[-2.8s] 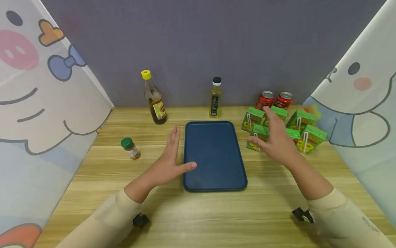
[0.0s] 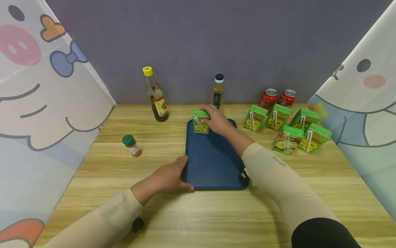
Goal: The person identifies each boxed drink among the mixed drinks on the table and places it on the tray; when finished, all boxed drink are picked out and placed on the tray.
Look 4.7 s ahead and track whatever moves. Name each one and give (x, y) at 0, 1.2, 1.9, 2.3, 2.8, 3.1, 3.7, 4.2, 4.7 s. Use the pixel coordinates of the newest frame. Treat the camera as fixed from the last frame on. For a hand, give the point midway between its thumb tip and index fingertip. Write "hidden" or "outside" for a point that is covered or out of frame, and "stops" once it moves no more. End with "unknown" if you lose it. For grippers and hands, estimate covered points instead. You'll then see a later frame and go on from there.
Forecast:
green juice box: (255, 118) (255, 119) (247, 114) (230, 120) (226, 122) (227, 122) (232, 122) stops
right hand: (199, 114) (257, 104) (249, 104) (230, 109) (225, 113) (227, 110) (265, 98) (290, 115) (285, 129)

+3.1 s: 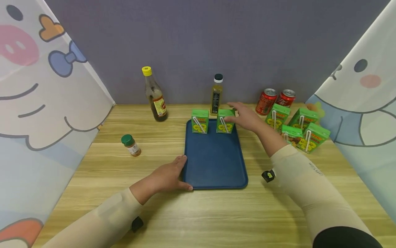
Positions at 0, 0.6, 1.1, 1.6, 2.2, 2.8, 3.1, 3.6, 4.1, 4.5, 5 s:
green juice box with fruit picture: (291, 136) (291, 136) (291, 136) (286, 139) (275, 140) (238, 131) (225, 134) (205, 137) stops
right hand: (226, 110) (264, 98) (289, 115) (284, 129) (275, 129) (236, 122) (221, 125) (196, 130) (193, 131) (193, 131) (210, 114)

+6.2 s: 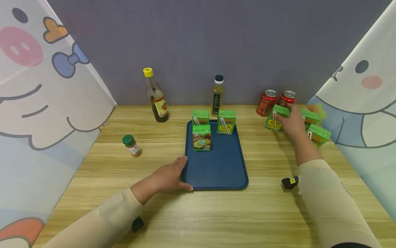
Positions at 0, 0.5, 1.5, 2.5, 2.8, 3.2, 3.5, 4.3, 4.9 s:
green juice box: (277, 118) (272, 121) (240, 132) (227, 138) stops
green juice box: (319, 136) (319, 136) (319, 136) (319, 136) (319, 136) (319, 136) (319, 136) (308, 140) (278, 138)
right hand: (285, 106) (279, 113) (244, 124) (230, 129) (248, 120) (292, 114) (320, 120) (321, 133) (289, 131)

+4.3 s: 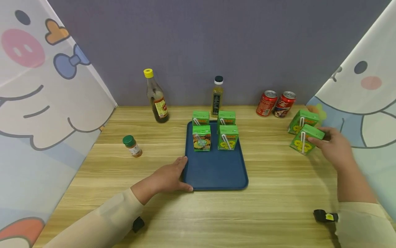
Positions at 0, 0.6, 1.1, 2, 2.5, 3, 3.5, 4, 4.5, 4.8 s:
green juice box: (306, 139) (277, 138) (251, 147) (207, 159) (203, 159) stops
right hand: (320, 133) (288, 131) (258, 142) (209, 155) (204, 154) (232, 124) (293, 92) (321, 104) (314, 113) (311, 116)

